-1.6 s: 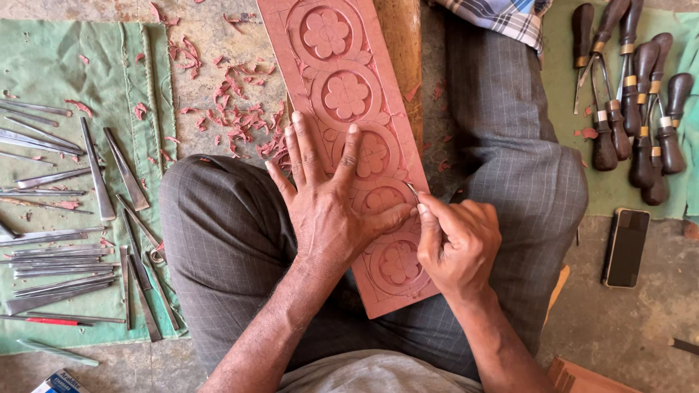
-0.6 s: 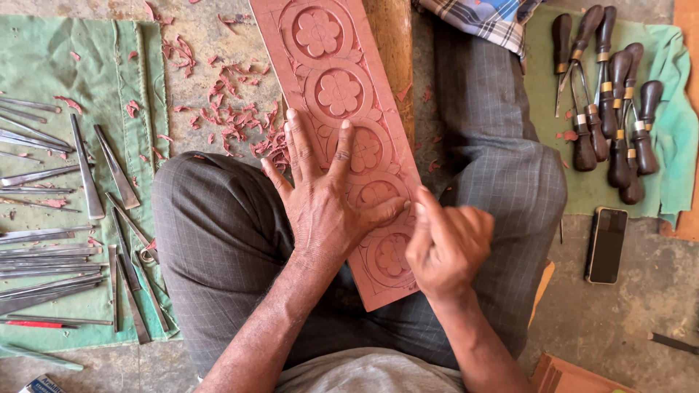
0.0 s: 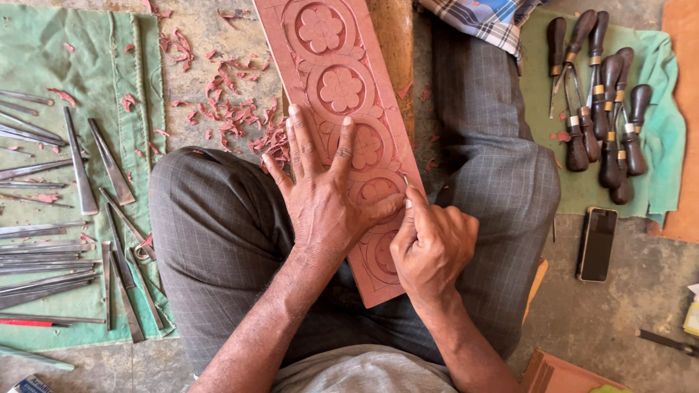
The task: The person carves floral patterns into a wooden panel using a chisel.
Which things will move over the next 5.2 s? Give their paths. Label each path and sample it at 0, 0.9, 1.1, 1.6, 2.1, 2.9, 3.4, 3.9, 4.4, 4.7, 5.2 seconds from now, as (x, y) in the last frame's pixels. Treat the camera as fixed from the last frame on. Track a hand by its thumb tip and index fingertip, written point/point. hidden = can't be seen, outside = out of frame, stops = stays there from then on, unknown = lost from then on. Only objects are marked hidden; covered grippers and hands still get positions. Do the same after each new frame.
reddish wooden panel with carved flowers: (352, 124) (361, 145) (360, 148) (367, 144) (328, 148) (336, 159) (334, 159) (331, 159) (334, 157) (336, 157) (337, 179)
thin steel carving chisel: (410, 189) (416, 193) (412, 193) (439, 200) (363, 232) (332, 206) (332, 203) (325, 204) (328, 201) (330, 201) (342, 214)
left hand: (401, 201)/(349, 119) (346, 144)/(313, 102) (340, 148)/(296, 100) (334, 142)/(276, 86) (253, 208)/(226, 160) (209, 178)/(164, 147) (207, 178)/(167, 146) (201, 177)/(167, 149) (205, 176)/(173, 151) (209, 175)/(176, 152) (218, 192)/(188, 171)
right hand: (411, 200)/(411, 187) (419, 208)/(419, 196) (422, 205)/(419, 191) (441, 210)/(445, 187) (377, 234)/(372, 223) (358, 200)/(340, 200) (363, 194)/(339, 197) (347, 197)/(329, 202) (346, 196)/(335, 198) (350, 193)/(333, 193) (350, 216)/(345, 213)

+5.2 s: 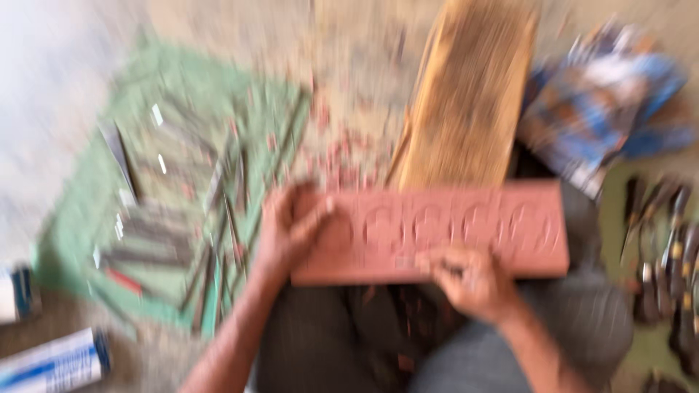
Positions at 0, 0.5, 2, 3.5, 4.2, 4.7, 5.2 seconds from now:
reddish wooden panel with carved flowers: (430, 231) (433, 258) (452, 211) stops
thin steel carving chisel: (421, 263) (421, 285) (416, 237) (445, 235) (407, 246) (402, 242) (411, 243)
left hand: (332, 206)/(314, 182) (348, 229)/(329, 200) (322, 181)/(315, 158) (370, 241)/(332, 224) (332, 177)/(318, 146) stops
right hand: (428, 268)/(423, 263) (435, 292)/(428, 281) (441, 235)/(423, 234) (444, 234)/(449, 232) (413, 252)/(417, 251) (406, 244)/(409, 242) (419, 247)/(422, 244)

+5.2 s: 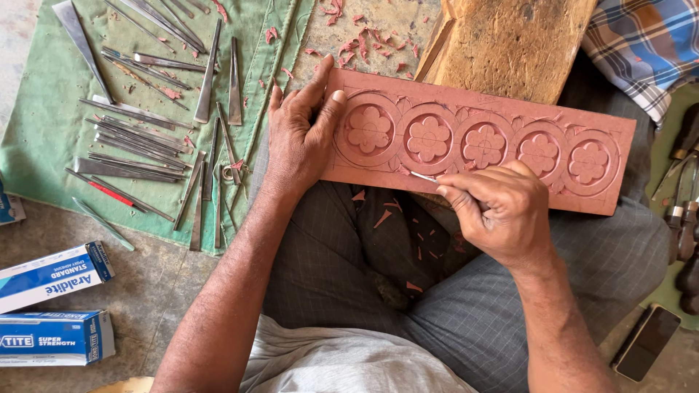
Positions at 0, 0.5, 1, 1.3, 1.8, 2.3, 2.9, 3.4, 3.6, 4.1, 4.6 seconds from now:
reddish wooden panel with carved flowers: (482, 145) (481, 147) (480, 144) (475, 146) (475, 146) (476, 149) (534, 128) (521, 125) (526, 133) (496, 133) (491, 129)
thin steel carving chisel: (433, 180) (426, 180) (439, 172) (456, 163) (432, 186) (418, 183) (554, 191) (552, 235) (553, 235) (551, 230) (545, 224)
left hand: (342, 97)/(328, 57) (343, 97)/(330, 58) (339, 97)/(325, 58) (393, 184)/(387, 140) (268, 103)/(277, 103) (346, 80)/(341, 76) (382, 166)/(376, 158) (463, 214)/(484, 145) (517, 97)/(490, 11) (496, 38)/outside (493, 36)/outside
right hand: (441, 185)/(445, 183) (431, 182)/(433, 182) (453, 180)/(450, 173) (464, 166)/(465, 157) (441, 195)/(444, 189) (426, 191)/(424, 185) (561, 201)/(563, 191) (552, 250)/(561, 242) (557, 243)/(560, 236) (554, 237)/(558, 233) (547, 237)/(552, 227)

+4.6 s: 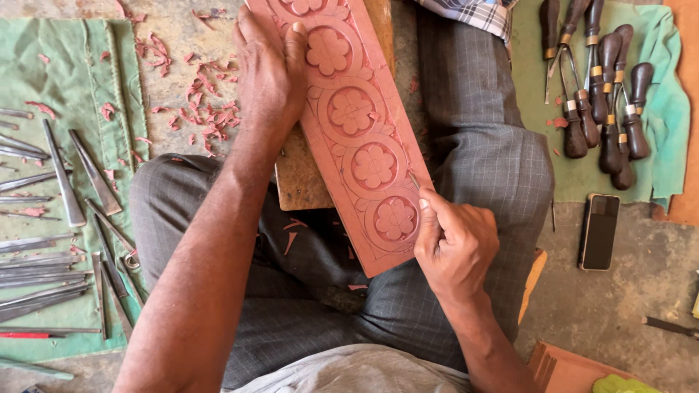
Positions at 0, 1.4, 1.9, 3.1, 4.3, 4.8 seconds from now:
thin steel carving chisel: (419, 188) (431, 196) (412, 185) (427, 205) (435, 181) (412, 203)
left hand: (298, 28)/(241, 5) (385, 130)/(381, 87) (344, 140)/(348, 94) (385, 197)/(321, 111) (404, 230)/(315, 149) (401, 214)/(314, 124)
right hand: (426, 199)/(425, 188) (432, 206)/(437, 197) (416, 194)/(418, 185) (435, 218)/(439, 207) (449, 192)/(444, 189) (418, 214)/(420, 204)

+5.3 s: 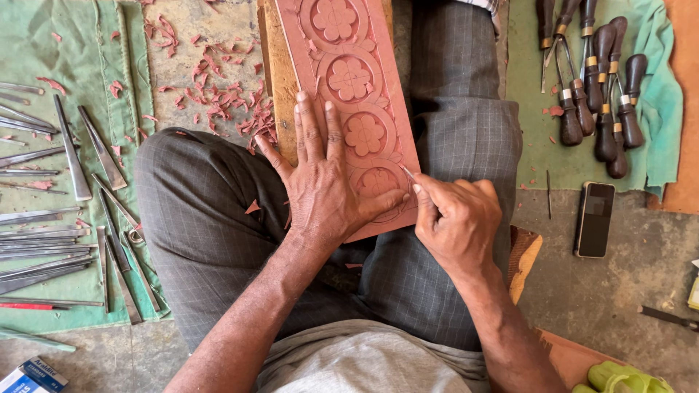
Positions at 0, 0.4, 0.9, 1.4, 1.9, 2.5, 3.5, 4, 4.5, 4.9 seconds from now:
thin steel carving chisel: (412, 177) (426, 168) (413, 183) (409, 169) (414, 183) (407, 173) (414, 164) (406, 174) (415, 160) (405, 173)
left hand: (404, 198)/(321, 106) (407, 191)/(322, 105) (393, 174)/(323, 99) (408, 185)/(325, 100) (391, 166)/(324, 100) (406, 183)/(327, 103) (402, 180)/(325, 102) (399, 174)/(324, 99) stops
right hand: (415, 185)/(417, 176) (433, 181)/(433, 168) (416, 191)/(418, 186) (413, 179)/(414, 170) (418, 190)/(419, 183) (412, 181)/(412, 173) (420, 182)/(419, 169) (411, 187)/(411, 178) (417, 182)/(419, 168) (409, 187)/(410, 175)

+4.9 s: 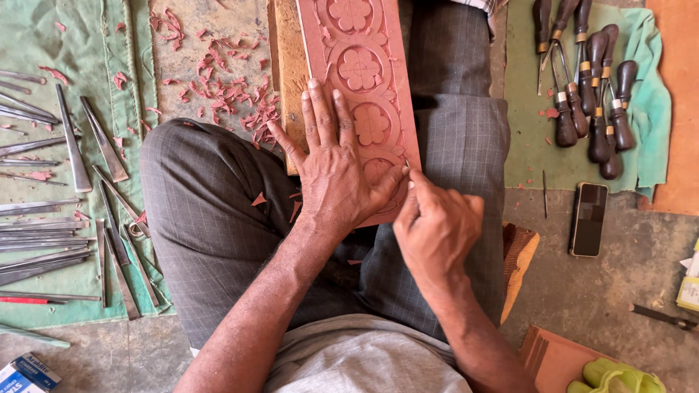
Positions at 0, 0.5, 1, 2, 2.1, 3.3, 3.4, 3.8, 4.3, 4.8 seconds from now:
reddish wooden panel with carved flowers: (359, 69) (363, 68) (362, 66) (358, 91) (351, 92) (409, 196) (409, 196) (393, 191) stops
thin steel carving chisel: (410, 168) (418, 172) (407, 165) hidden hidden hidden hidden (310, 185) (301, 185) (306, 187)
left hand: (402, 170)/(331, 93) (382, 153)/(331, 90) (376, 149)/(331, 92) (270, 150)/(247, 127) (248, 146)/(178, 119) (284, 131)/(221, 96) (327, 183)/(220, 130) (316, 198)/(209, 140) (310, 192)/(215, 140) (273, 168)/(216, 136)
right hand: (413, 182)/(415, 170) (424, 184)/(423, 174) (415, 179)/(412, 168) (386, 202)/(382, 206) (470, 126)/(472, 138) unknown

